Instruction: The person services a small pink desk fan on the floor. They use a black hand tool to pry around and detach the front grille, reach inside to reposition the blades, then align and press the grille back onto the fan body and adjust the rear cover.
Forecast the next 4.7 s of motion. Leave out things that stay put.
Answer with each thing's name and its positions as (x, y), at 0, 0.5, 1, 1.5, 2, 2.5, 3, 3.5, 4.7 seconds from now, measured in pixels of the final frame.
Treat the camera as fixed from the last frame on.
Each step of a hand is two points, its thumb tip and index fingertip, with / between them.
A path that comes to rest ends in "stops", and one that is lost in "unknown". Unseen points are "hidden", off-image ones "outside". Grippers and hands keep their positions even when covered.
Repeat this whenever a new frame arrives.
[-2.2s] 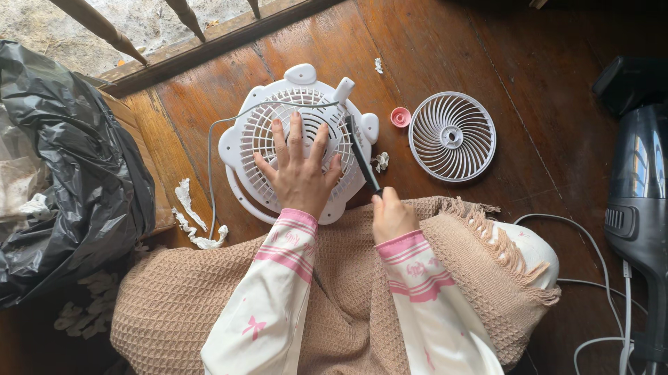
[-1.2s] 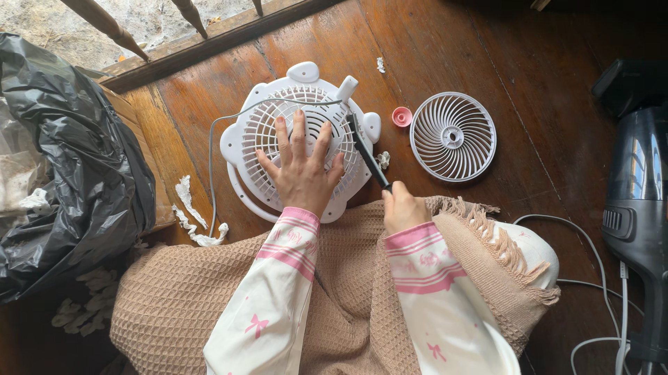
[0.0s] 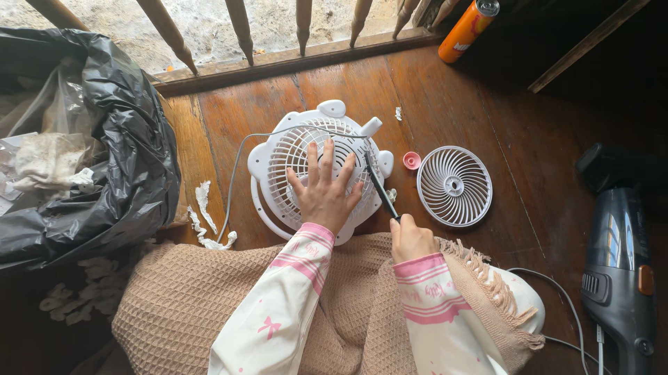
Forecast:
black crevice brush: (386, 201) (385, 187) (385, 186) (381, 194) (376, 186) (392, 201) (366, 209) (372, 205) (360, 218)
left hand: (359, 184)/(351, 156) (362, 177)/(352, 150) (361, 176)/(350, 148) (361, 178)/(349, 149) (359, 179)/(349, 150) (333, 181)/(319, 150) (326, 195)/(307, 164) (334, 218)/(308, 174) (355, 213)/(313, 176)
right hand: (390, 221)/(401, 231) (391, 195)/(396, 194) (386, 194)/(391, 195) (385, 199)/(390, 197) (381, 198)/(386, 196) (388, 221)/(394, 195) (366, 222)/(373, 189) (374, 217)/(383, 189) (358, 247)/(372, 208)

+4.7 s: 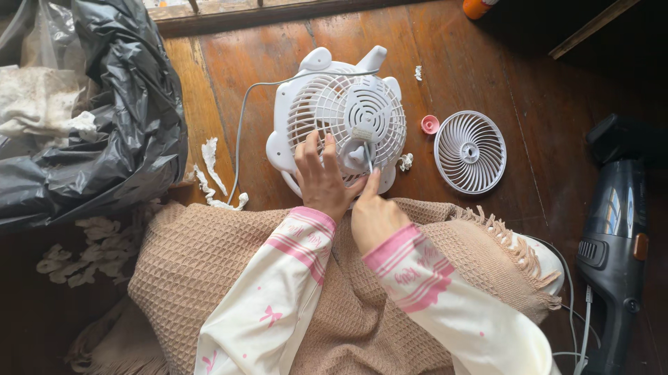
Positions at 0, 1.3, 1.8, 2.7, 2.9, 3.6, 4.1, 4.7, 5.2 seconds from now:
black crevice brush: (374, 182) (414, 170) (414, 115) (435, 159) (427, 160) (427, 166) (435, 169) stops
small crumpled tissue wad: (406, 161) (406, 161) (406, 161) (406, 161) (404, 166) (397, 182) (391, 195) (367, 179) (353, 147)
left hand: (369, 177)/(330, 136) (361, 183)/(326, 138) (359, 184)/(323, 140) (392, 206)/(398, 196) (401, 181)/(402, 165) (411, 187)/(415, 181) (385, 192)/(385, 186) (367, 195)/(365, 189) (352, 178)/(299, 136)
right hand: (371, 212)/(387, 173) (392, 167)/(375, 145) (377, 144)/(366, 139) (428, 162)/(437, 144) (419, 161)/(421, 155) (415, 174)/(415, 164) (395, 193)/(390, 185) (373, 185)/(366, 175) (351, 151)/(352, 139)

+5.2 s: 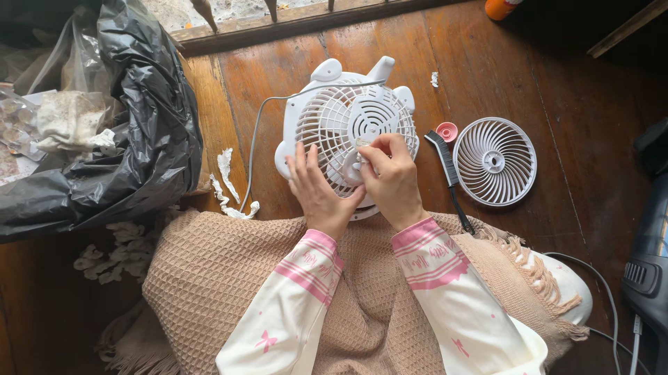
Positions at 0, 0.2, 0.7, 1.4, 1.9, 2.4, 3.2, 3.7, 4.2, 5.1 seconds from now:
black crevice brush: (451, 179) (451, 179) (451, 179) (451, 179) (451, 179) (451, 179) (451, 179) (451, 179) (451, 179) (465, 140)
small crumpled tissue wad: (362, 157) (362, 157) (355, 161) (363, 155) (359, 160) (351, 169) (376, 164) (409, 142) (445, 152) (425, 166)
left hand: (365, 188)/(311, 146) (373, 188)/(314, 146) (373, 186)/(318, 148) (379, 186)/(320, 147) (377, 181)/(319, 148) (354, 173)/(318, 148) (374, 187)/(319, 150) (376, 189)/(320, 152) (377, 189)/(321, 151) (369, 194)/(350, 153)
right hand: (362, 160)/(362, 149) (367, 159)/(370, 154) (357, 165)/(359, 162) (373, 160)/(370, 152) (358, 162)/(371, 161) (352, 172)/(359, 172) (375, 174)/(377, 168) (402, 146)/(404, 148) (436, 152)/(442, 154) (465, 144)/(461, 130)

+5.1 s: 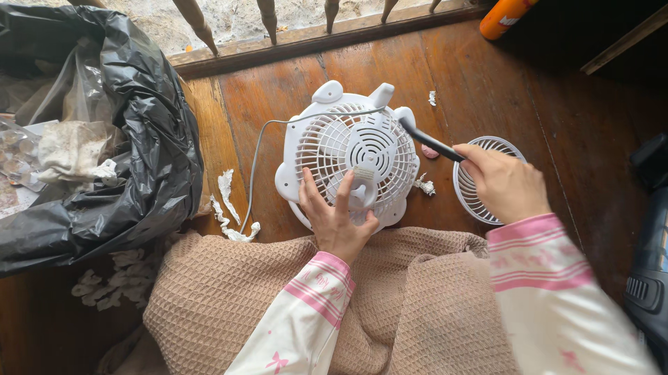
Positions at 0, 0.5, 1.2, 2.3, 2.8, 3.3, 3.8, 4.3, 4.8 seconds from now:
black crevice brush: (464, 159) (457, 127) (390, 91) (438, 101) (479, 89) (483, 113) (479, 130) (396, 182) (397, 171)
right hand: (465, 163)/(460, 149) (456, 136)/(431, 138) (414, 113)/(412, 99) (426, 145)/(421, 118) (461, 111)/(461, 108) (474, 129)/(452, 133) (476, 134)/(466, 141) (411, 180)/(393, 165) (411, 177)/(396, 159)

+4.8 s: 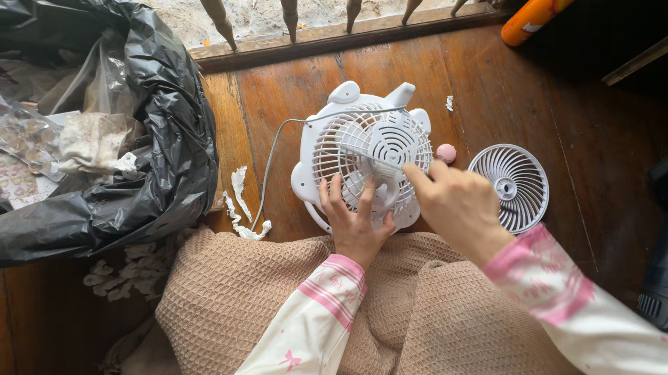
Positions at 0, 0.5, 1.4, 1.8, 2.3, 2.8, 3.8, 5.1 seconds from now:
white desk fan body: (363, 160) (363, 160) (368, 162) (390, 161) stops
black crevice brush: (412, 177) (393, 197) (436, 237) (407, 217) (373, 220) (375, 222) (375, 223) (394, 235)
left hand: (388, 213)/(372, 180) (395, 207)/(355, 173) (303, 173)/(306, 174) (334, 176)/(325, 186) (343, 183)/(331, 191) (339, 185)/(328, 192) (343, 187)/(332, 196) (339, 187)/(327, 193)
right hand: (425, 183)/(411, 164) (408, 225)/(398, 186) (425, 228)/(434, 200) (399, 232)/(412, 217) (373, 242)/(374, 215) (373, 239)/(373, 212) (374, 243)/(375, 216) (395, 253)/(394, 229)

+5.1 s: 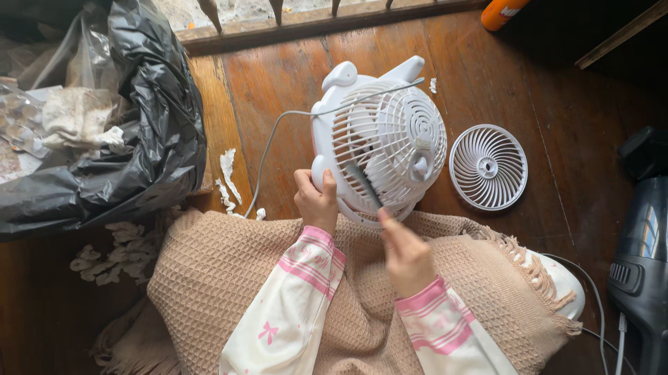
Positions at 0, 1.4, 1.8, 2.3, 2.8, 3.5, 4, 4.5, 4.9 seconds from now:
white desk fan body: (378, 143) (382, 149) (385, 155) (392, 154) (393, 152) (392, 154) (396, 158) (398, 156) (402, 159)
black crevice brush: (383, 214) (431, 209) (370, 212) (371, 218) (387, 210) (392, 205) (465, 180) (480, 147) (432, 204)
left hand: (328, 169)/(317, 177) (335, 163)/(320, 168) (341, 175)/(327, 182) (350, 176)/(334, 184) (351, 176)/(334, 184) (348, 176)/(328, 175) (344, 166)/(335, 161) (358, 180)/(350, 172) (371, 193)/(361, 177)
right hand: (384, 231)/(382, 207) (428, 233)/(435, 207) (365, 237)/(367, 205) (372, 240)/(373, 213) (388, 235)/(388, 209) (390, 229)/(393, 200) (450, 173)/(453, 168) (467, 149)/(467, 143) (430, 226)/(444, 193)

